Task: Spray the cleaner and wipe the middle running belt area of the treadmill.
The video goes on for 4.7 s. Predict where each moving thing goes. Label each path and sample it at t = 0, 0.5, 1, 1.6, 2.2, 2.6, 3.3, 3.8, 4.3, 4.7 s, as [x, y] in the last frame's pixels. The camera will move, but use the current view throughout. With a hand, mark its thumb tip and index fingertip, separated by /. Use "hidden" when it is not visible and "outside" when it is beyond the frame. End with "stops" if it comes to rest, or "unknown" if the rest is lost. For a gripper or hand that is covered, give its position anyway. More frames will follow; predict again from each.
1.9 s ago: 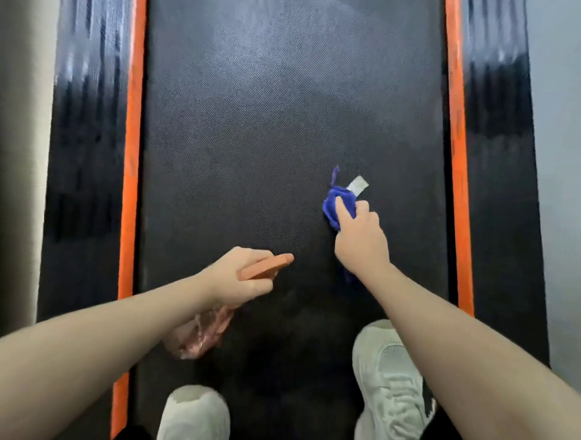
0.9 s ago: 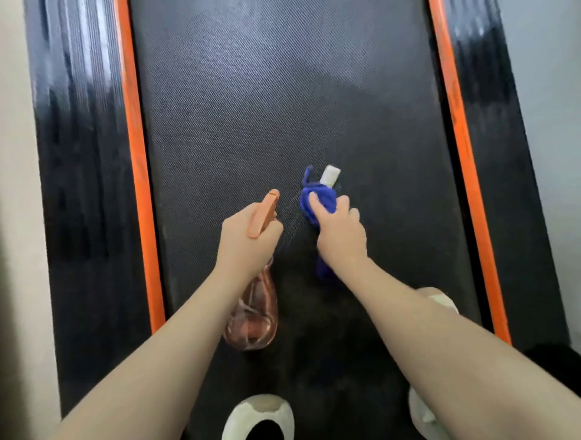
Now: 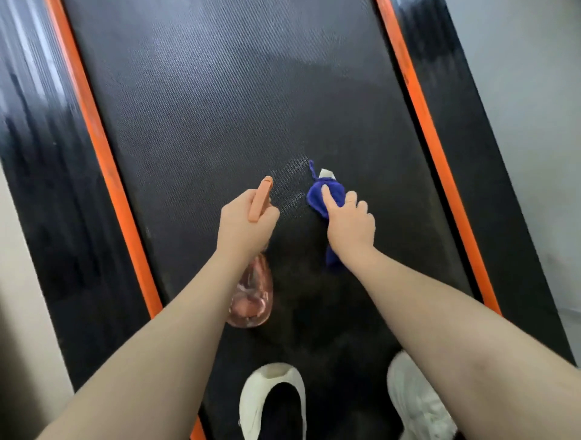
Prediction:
pink spray bottle: [252, 261] [261, 264] [306, 255] [351, 234] [360, 235] [360, 243] [325, 262] [320, 296] [262, 327] [248, 341]
blue cleaning cloth: [328, 207] [350, 200] [387, 184] [411, 192] [415, 206] [357, 233] [341, 200] [325, 229] [315, 241] [286, 277]
left hand: [267, 208]/[269, 213] [279, 212]/[277, 213] [343, 212]/[338, 211] [377, 192]/[372, 187] [386, 194]/[382, 189] [379, 204]/[374, 190] [333, 220]/[331, 200] [324, 255]/[321, 233] [267, 283]/[265, 248] [258, 297]/[258, 265]
right hand: [337, 222]/[326, 188] [363, 213]/[348, 183] [401, 195]/[386, 162] [426, 208]/[412, 183] [430, 222]/[421, 193] [360, 245]/[339, 224] [354, 207]/[332, 186] [337, 235]/[316, 213] [329, 245]/[307, 224] [299, 276]/[272, 259]

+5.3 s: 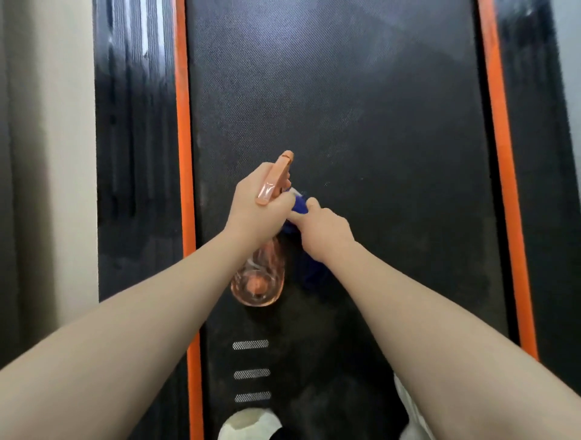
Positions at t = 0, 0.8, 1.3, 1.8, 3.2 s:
pink spray bottle: [261, 240] [243, 257] [211, 286] [201, 308] [147, 418]
blue cleaning cloth: [298, 214] [271, 254] [261, 258] [269, 239] [223, 270]
left hand: [286, 196]/[294, 175] [250, 209]/[255, 183] [208, 252]/[215, 198] [188, 263]/[199, 229] [151, 344]/[162, 330]
right hand: [302, 228]/[283, 200] [273, 264]/[252, 236] [272, 262]/[246, 239] [280, 240]/[260, 214] [240, 270]/[208, 260]

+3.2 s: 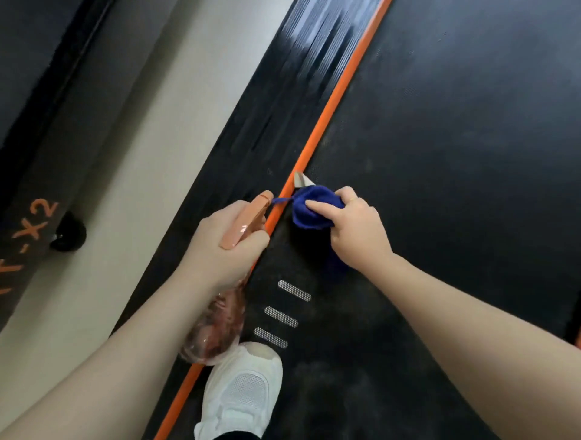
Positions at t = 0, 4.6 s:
pink spray bottle: [227, 290] [280, 333]
blue cleaning cloth: [319, 212] [348, 263]
left hand: [265, 229]/[273, 224] [306, 304]/[326, 268]
right hand: [334, 221]/[310, 196] [350, 276]/[341, 247]

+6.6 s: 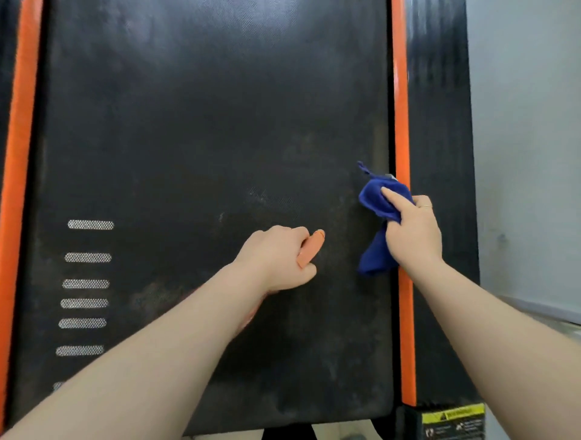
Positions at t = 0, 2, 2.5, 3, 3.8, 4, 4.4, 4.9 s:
pink spray bottle: [259, 286] [218, 247] [160, 311] [97, 338] outside outside outside outside
blue cleaning cloth: [384, 209] [292, 179] [249, 236] [173, 282] [82, 240] [65, 342] [99, 286] outside
left hand: [310, 258]/[301, 252] [231, 201]/[242, 174] [162, 257]/[178, 218] [94, 283]/[113, 258] outside outside outside outside
right hand: [398, 217]/[386, 183] [298, 191]/[289, 159] [254, 253]/[245, 213] [181, 292]/[162, 255] [94, 241]/[69, 210] [96, 360]/[59, 344] [98, 285]/[73, 266] outside

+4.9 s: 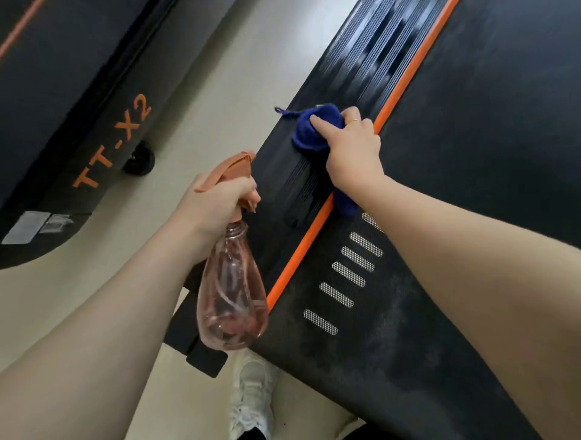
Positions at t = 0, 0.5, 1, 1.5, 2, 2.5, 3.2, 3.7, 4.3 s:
pink spray bottle: [232, 256] [188, 298] [220, 352] [297, 341] [279, 313] [283, 321] [284, 340] [313, 351] [292, 380]
blue cleaning cloth: [320, 136] [241, 222] [320, 292] [383, 198] [352, 220] [358, 237] [356, 294] [371, 293] [396, 273]
left hand: [254, 192]/[269, 183] [203, 235]/[210, 216] [263, 280]/[274, 262] [328, 270]/[325, 270] [305, 256]/[314, 253] [316, 266]/[319, 256] [325, 297]/[335, 280] [366, 303]/[358, 305] [341, 343]/[339, 320]
right hand: [340, 145]/[316, 109] [254, 228]/[221, 200] [329, 292]/[308, 277] [398, 199]/[393, 172] [357, 219]/[342, 195] [366, 242]/[356, 208] [356, 298]/[335, 273] [370, 292]/[351, 270] [403, 279]/[395, 261]

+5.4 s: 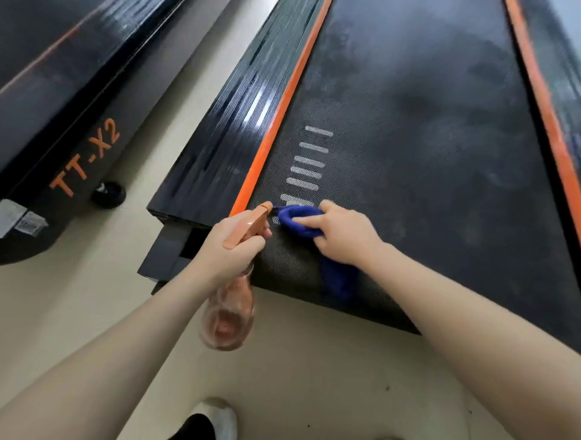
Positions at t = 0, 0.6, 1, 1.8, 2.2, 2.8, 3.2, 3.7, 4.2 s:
pink spray bottle: [236, 283] [235, 320] [230, 335] [210, 297] [217, 289] [228, 289] [251, 304] [276, 303] [293, 304]
blue cleaning cloth: [310, 230] [342, 236] [346, 253] [280, 215] [259, 242] [289, 228] [349, 239] [383, 249] [356, 269]
left hand: [259, 240]/[271, 229] [261, 279]/[271, 271] [256, 291]/[259, 285] [219, 259]/[236, 244] [218, 252]/[226, 234] [241, 254]/[261, 230] [273, 269]/[294, 252] [302, 267]/[321, 240] [315, 269]/[337, 241]
right hand: [315, 228]/[296, 215] [342, 236]/[335, 214] [344, 247]/[345, 230] [283, 215]/[277, 202] [266, 246]/[258, 229] [288, 228]/[287, 213] [352, 239]/[351, 223] [383, 256]/[380, 239] [354, 276]/[348, 257]

